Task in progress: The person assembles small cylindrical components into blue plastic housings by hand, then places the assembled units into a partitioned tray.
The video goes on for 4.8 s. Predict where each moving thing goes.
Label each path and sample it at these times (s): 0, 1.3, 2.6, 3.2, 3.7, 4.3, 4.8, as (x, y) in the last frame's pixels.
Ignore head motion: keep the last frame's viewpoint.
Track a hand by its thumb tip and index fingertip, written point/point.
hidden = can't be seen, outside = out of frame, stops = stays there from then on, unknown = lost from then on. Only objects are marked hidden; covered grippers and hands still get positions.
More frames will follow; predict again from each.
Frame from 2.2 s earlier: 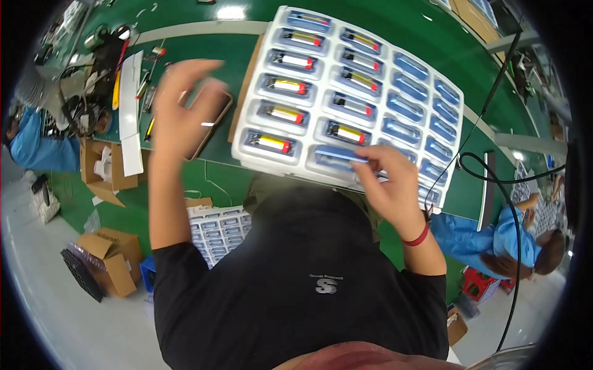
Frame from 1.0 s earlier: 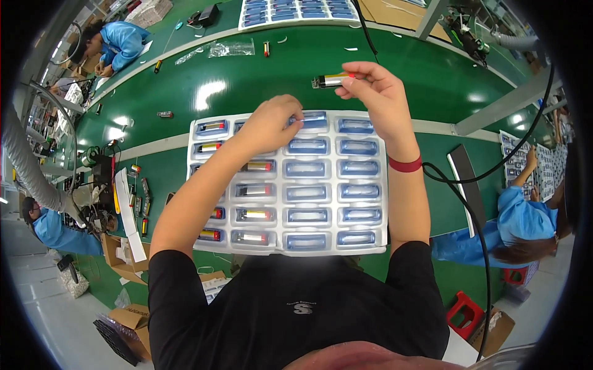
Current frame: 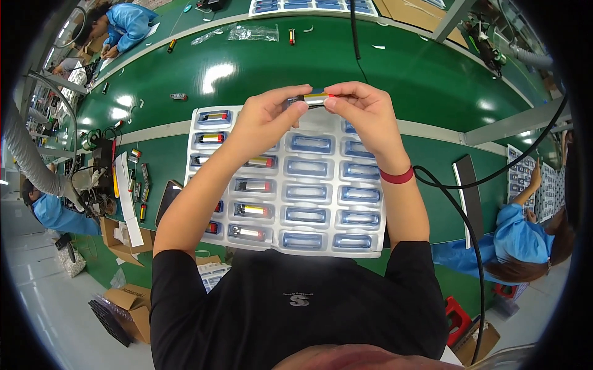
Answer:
blue plastic housing: (300, 102) (300, 98) (303, 93) (304, 95) (309, 91) (310, 103) (312, 104)
red-tipped cylindrical battery component: (313, 98) (307, 99) (305, 99) (305, 98) (311, 94) (312, 109) (313, 113)
left hand: (305, 111)/(310, 92) (298, 103)/(305, 90) (305, 105)/(304, 81) (308, 107)/(307, 84) (305, 95)/(309, 83) (305, 108)/(313, 94) (312, 104)/(321, 93)
right hand: (330, 100)/(326, 90) (323, 105)/(323, 96) (324, 103)/(327, 87) (327, 96)/(325, 87) (329, 90)/(333, 74) (326, 104)/(323, 86) (330, 100)/(328, 84)

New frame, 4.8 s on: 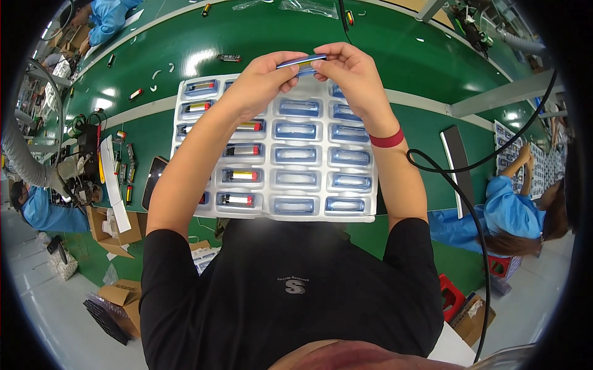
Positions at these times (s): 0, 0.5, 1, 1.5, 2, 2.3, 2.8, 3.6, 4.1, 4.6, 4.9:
blue plastic housing: (301, 63) (318, 82) (297, 83) stops
blue plastic housing: (299, 108) (299, 108) (303, 109) (262, 92) (265, 76) (280, 80) (281, 79) (282, 82) (287, 81) (293, 91) (291, 120)
red-tipped cylindrical battery component: (303, 67) (300, 76) (298, 83) stops
red-tipped cylindrical battery component: (229, 57) (229, 57) (229, 57) (247, 53) (261, 29) (258, 63) (267, 64) (272, 75) (278, 78) (280, 94) (282, 108)
left hand: (300, 68)/(308, 59) (300, 89)/(319, 71) (292, 112)/(294, 105) (247, 96)/(254, 91) (238, 71)/(262, 64) (263, 68)/(283, 65) (263, 63)/(284, 64) (262, 70)/(283, 68) (276, 80)/(288, 72) (269, 98)/(280, 76) (270, 123)/(284, 85)
right hand: (318, 63)/(315, 49) (336, 89)/(334, 72) (309, 82)/(310, 80) (263, 62)/(264, 54) (335, 41)/(323, 38) (306, 79)/(301, 64) (309, 72)/(308, 63) (302, 76)/(301, 70) (303, 72)/(305, 56) (306, 96)/(304, 76) (325, 115)/(315, 101)

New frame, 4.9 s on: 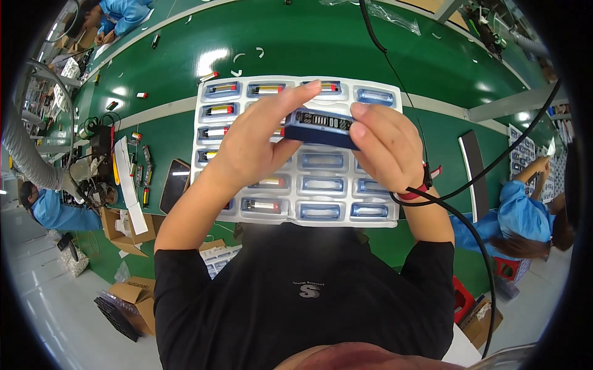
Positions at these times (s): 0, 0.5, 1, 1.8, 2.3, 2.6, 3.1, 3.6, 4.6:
blue plastic housing: (322, 129) (330, 119) (322, 136) (324, 110) stops
blue plastic housing: (322, 137) (322, 137) (322, 137) (322, 137) (322, 137) (322, 137) (324, 138) (317, 95) (329, 106)
red-tipped cylindrical battery component: (323, 121) (332, 110) (322, 134) (325, 109) stops
red-tipped cylindrical battery component: (209, 76) (209, 76) (209, 76) hidden hidden (331, 85) (368, 96) (355, 98) (342, 118)
left hand: (302, 131)/(323, 96) (295, 125)/(318, 89) (300, 136)/(267, 90) (234, 75)/(233, 71) (249, 84)/(247, 78) (322, 93)/(328, 79) (310, 145)/(310, 140) (302, 91)/(322, 76) (336, 131)/(343, 104)
right hand: (358, 126)/(352, 113) (357, 124)/(351, 108) (349, 139)/(345, 140) (343, 90)/(343, 85) (355, 102)/(353, 98) (348, 104)/(344, 79) (379, 106)/(376, 91) (377, 93)/(370, 87) (362, 114)/(356, 105)

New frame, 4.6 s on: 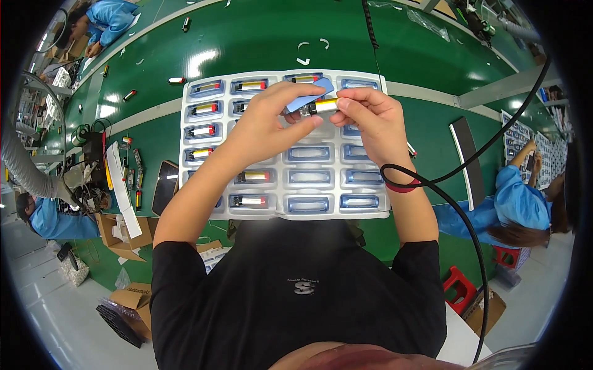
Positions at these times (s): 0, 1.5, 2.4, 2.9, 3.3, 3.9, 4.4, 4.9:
blue plastic housing: (309, 95) (310, 100) (306, 98) (309, 127) stops
blue plastic housing: (309, 153) (309, 153) (309, 153) (309, 153) (309, 153) (309, 153) (315, 152) (301, 112)
red-tipped cylindrical battery component: (322, 106) (312, 101) (310, 121) (308, 129) stops
red-tipped cylindrical battery component: (176, 80) (176, 80) (176, 80) (176, 80) (176, 80) (292, 54) (397, 112) (338, 103)
left hand: (318, 120)/(323, 93) (312, 110)/(324, 92) (296, 109)/(307, 89) (215, 63)/(226, 51) (214, 60)/(214, 55) (283, 67)/(285, 51) (305, 163)/(310, 151) (298, 105)/(311, 95)
right hand: (344, 102)/(337, 94) (335, 108)/(338, 94) (322, 106)/(320, 89) (328, 130)/(328, 118) (329, 110)/(328, 102) (344, 100)/(348, 73) (379, 93)/(370, 91) (355, 105)/(348, 95)

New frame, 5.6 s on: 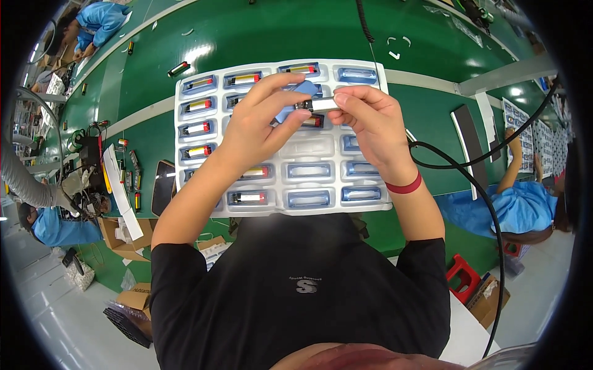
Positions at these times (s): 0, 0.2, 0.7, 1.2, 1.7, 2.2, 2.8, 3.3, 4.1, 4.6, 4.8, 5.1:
blue plastic housing: (296, 99) (296, 101) (303, 112) (304, 113) (302, 102) (307, 118) (316, 111) (314, 137) (308, 146) stops
blue plastic housing: (309, 170) (309, 170) (309, 170) (309, 170) (309, 170) (309, 170) (309, 170) (309, 170) (309, 170) (268, 129) (252, 103) (251, 96)
red-tipped cylindrical battery component: (320, 105) (318, 109) (306, 112) (304, 112) (305, 105) hidden hidden (316, 132) (307, 145) stops
red-tipped cylindrical battery component: (178, 68) (178, 68) (178, 68) (178, 68) (178, 68) (178, 68) (178, 68) (178, 68) (178, 68) (178, 68) (216, 52) (143, 114)
left hand: (308, 117)/(305, 97) (303, 116)/(302, 101) (278, 85)/(315, 97) (277, 88)/(314, 97) (296, 106)/(309, 89) (287, 127)/(303, 105) (294, 119)/(308, 100) (288, 139)/(270, 84) (297, 183)/(293, 176) (243, 118)/(261, 107) (212, 98)/(244, 90) (223, 99)/(248, 85)
right hand: (343, 97)/(335, 92) (341, 104)/(332, 98) (334, 106)/(333, 98) (328, 108)/(327, 100) (327, 110)/(329, 87) (325, 130)/(319, 109) (335, 118)/(326, 98) (341, 144)/(342, 146) (328, 145)/(325, 136) (261, 44)/(259, 40) (261, 42)/(260, 39) (301, 60)/(295, 51)

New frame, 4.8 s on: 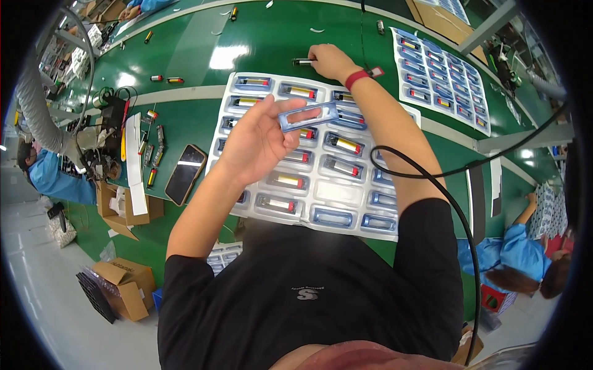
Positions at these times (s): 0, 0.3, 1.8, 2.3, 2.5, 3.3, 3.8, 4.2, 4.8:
blue plastic housing: (309, 116) (307, 109) (324, 124) (319, 133) (338, 170) (334, 189) stops
blue plastic housing: (333, 217) (333, 217) (333, 217) (333, 217) (333, 217) (333, 217) (342, 222) (335, 141) (347, 142)
red-tipped cylindrical battery component: (304, 61) (311, 93) hidden hidden (334, 173) (335, 189) stops
red-tipped cylindrical battery component: (175, 80) (175, 80) (175, 80) (175, 80) (175, 80) (357, 169) (410, 168) (363, 156) (352, 149)
left hand: (273, 99)/(304, 101) (283, 104)/(306, 98) (310, 132)/(320, 114) (307, 146)/(317, 119) (236, 88)/(242, 67) (335, 179)/(345, 139) (327, 221)/(326, 218) (329, 129)/(342, 123) (330, 129)/(352, 131)
right hand: (313, 60)/(312, 57) (362, 91)/(357, 80) (339, 130)/(334, 110) (333, 136)/(330, 121) (354, 174)/(354, 161) (354, 181)/(347, 174) (400, 164)/(398, 150) (373, 153)/(379, 135) (372, 147)/(375, 134)

